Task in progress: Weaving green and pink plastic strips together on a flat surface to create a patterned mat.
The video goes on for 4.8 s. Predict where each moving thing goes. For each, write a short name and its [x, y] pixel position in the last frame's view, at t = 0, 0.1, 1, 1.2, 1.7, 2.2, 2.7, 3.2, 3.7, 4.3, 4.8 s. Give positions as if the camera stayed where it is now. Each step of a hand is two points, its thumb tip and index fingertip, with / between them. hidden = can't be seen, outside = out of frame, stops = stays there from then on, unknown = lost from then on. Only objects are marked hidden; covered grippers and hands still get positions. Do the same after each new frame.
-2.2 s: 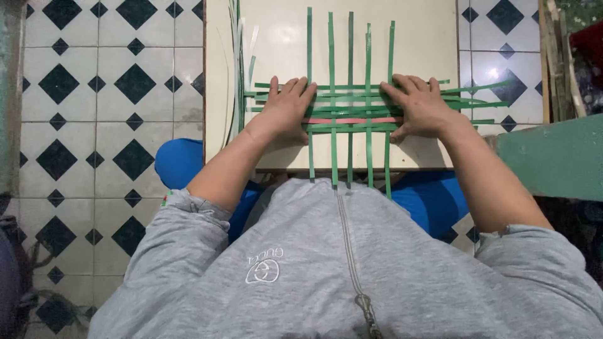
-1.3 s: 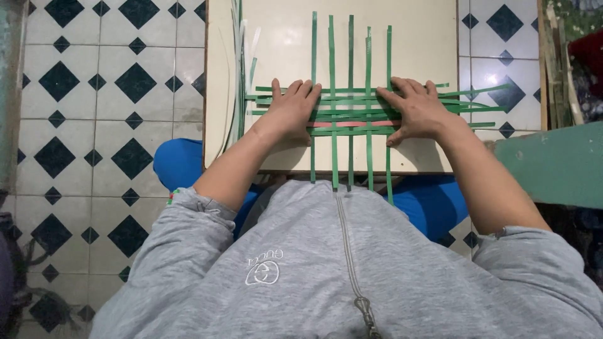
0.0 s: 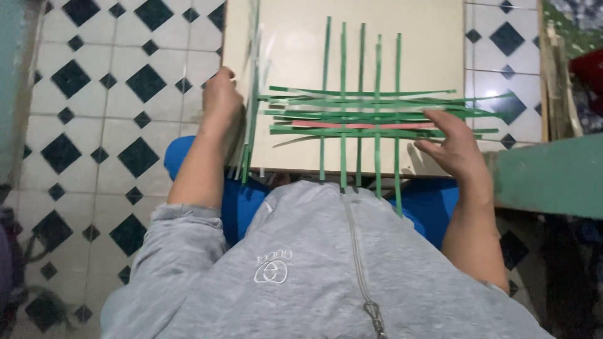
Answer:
white plastic strip: hidden hidden hidden [398, 99] [426, 104] [523, 97] [496, 91] [474, 82] [471, 66] [467, 78] [456, 91]
left hand: [228, 94]/[233, 78] [224, 93]/[228, 75] [244, 51]/[255, 35] [362, 114]/[375, 99] [383, 122]/[382, 120] [394, 129]/[391, 92] [388, 133]/[378, 97] [384, 132]/[377, 97] stops
right hand: [418, 142]/[424, 110] [421, 144]/[429, 111] [360, 136]/[367, 103] [369, 107]/[368, 95] [451, 114]/[502, 95] [470, 73]/[470, 67] [439, 83]/[437, 82] [386, 71]/[382, 63] [389, 82]/[387, 78] [385, 85]/[385, 81] [375, 77]/[377, 73]

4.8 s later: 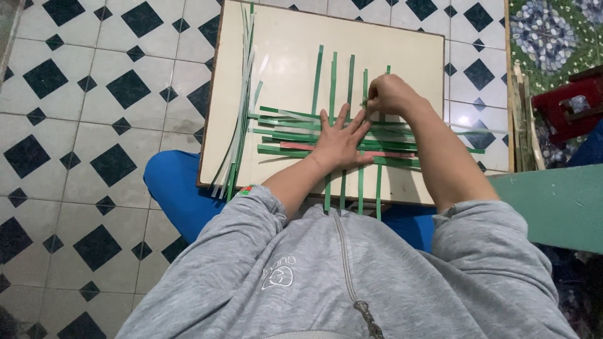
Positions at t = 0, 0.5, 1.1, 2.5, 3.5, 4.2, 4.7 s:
white plastic strip: [443, 125] [424, 131] [413, 128] [407, 108] [389, 107] [367, 104] [351, 97]
right hand: [368, 106]/[370, 102] [355, 93]/[356, 93] [345, 97]/[347, 92] [344, 99]/[343, 94] [328, 91]/[329, 87] [309, 91]/[305, 87] [291, 89]/[284, 83]

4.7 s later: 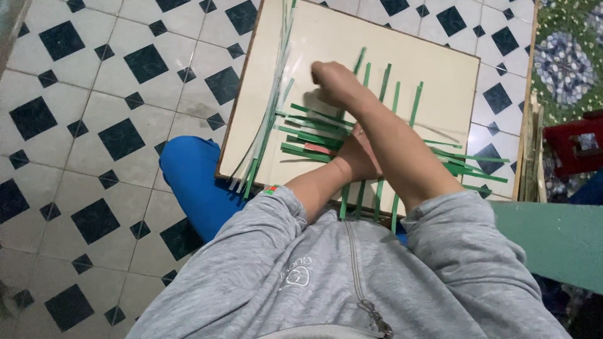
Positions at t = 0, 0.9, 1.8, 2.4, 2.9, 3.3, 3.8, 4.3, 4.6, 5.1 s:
white plastic strip: [384, 108] [392, 115] [378, 131] stops
left hand: [397, 166]/[389, 139] [401, 171]/[399, 134] [402, 171]/[399, 135] [404, 172]/[393, 132] [407, 173]/[392, 132] [402, 177]/[393, 131] stops
right hand: [322, 90]/[317, 83] [410, 123]/[407, 117] [413, 122]/[409, 114] [395, 198]/[399, 186] [399, 194]/[406, 180] [400, 193]/[403, 179] [397, 193]/[400, 180] [416, 140]/[416, 133] [403, 129]/[418, 108] [411, 114]/[416, 109]

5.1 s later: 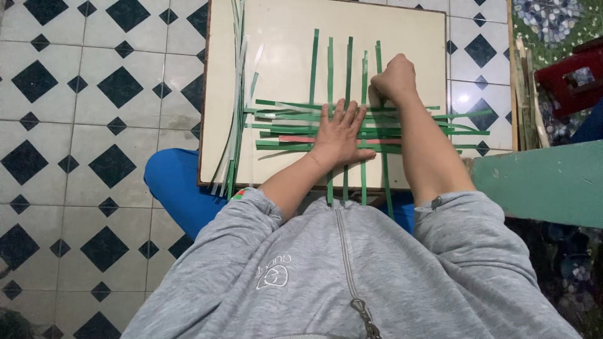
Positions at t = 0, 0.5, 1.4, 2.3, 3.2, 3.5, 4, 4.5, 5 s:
left hand: [378, 152]/[364, 106] [380, 154]/[365, 109] [380, 156]/[365, 111] [378, 155]/[364, 110] [380, 157]/[366, 106] [375, 141]/[366, 108] [365, 144]/[373, 108] [372, 136]/[372, 104] [379, 144]/[371, 106]
right hand: [381, 86]/[385, 79] [384, 160]/[388, 145] [380, 156]/[382, 144] [386, 135]/[386, 118] [345, 96]/[343, 82] [239, 110]/[235, 117] [246, 107]/[244, 110] [245, 110]/[248, 113] [226, 137]/[232, 134]

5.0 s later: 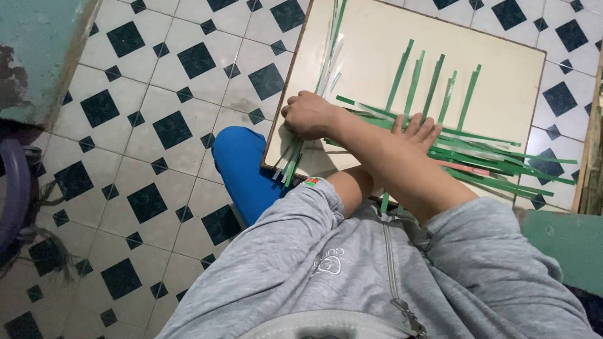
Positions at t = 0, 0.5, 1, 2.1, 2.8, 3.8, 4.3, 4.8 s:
dark green plastic strip: [300, 127] [315, 64] outside [514, 155] [509, 127] [481, 136] [469, 136] [469, 131]
left hand: [439, 168]/[439, 129] [434, 167]/[439, 129] [439, 183]/[436, 135] stops
right hand: [290, 126]/[296, 125] [313, 71]/[314, 72] [559, 106]/[552, 106] [460, 135]/[458, 129] [425, 113]/[423, 104] [443, 126]/[440, 120] [438, 129]/[436, 123] [477, 136]/[474, 126]

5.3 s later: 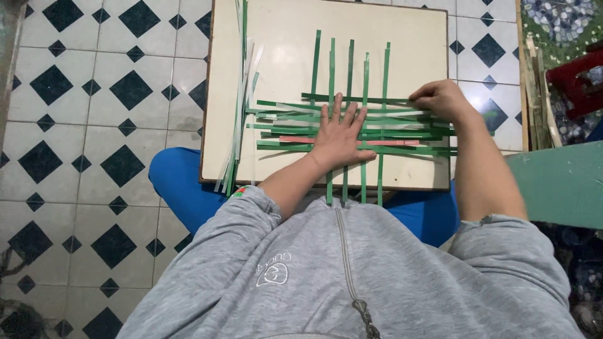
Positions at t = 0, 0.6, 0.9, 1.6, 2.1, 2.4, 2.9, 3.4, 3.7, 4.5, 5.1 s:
dark green plastic strip: [382, 101] [360, 104] stops
green plastic strip: [383, 123] [383, 123] [383, 123] [383, 123] [384, 129] [387, 136] [387, 130] [384, 128] stops
right hand: [414, 105]/[409, 99] [394, 109]/[386, 104] [391, 109]/[384, 104] [391, 107]/[387, 104] [388, 110]/[383, 103] [388, 114]/[387, 99] [386, 169]/[376, 104] [383, 169]/[374, 103] [383, 168]/[371, 103] [381, 169]/[368, 107] [347, 93]/[333, 57]

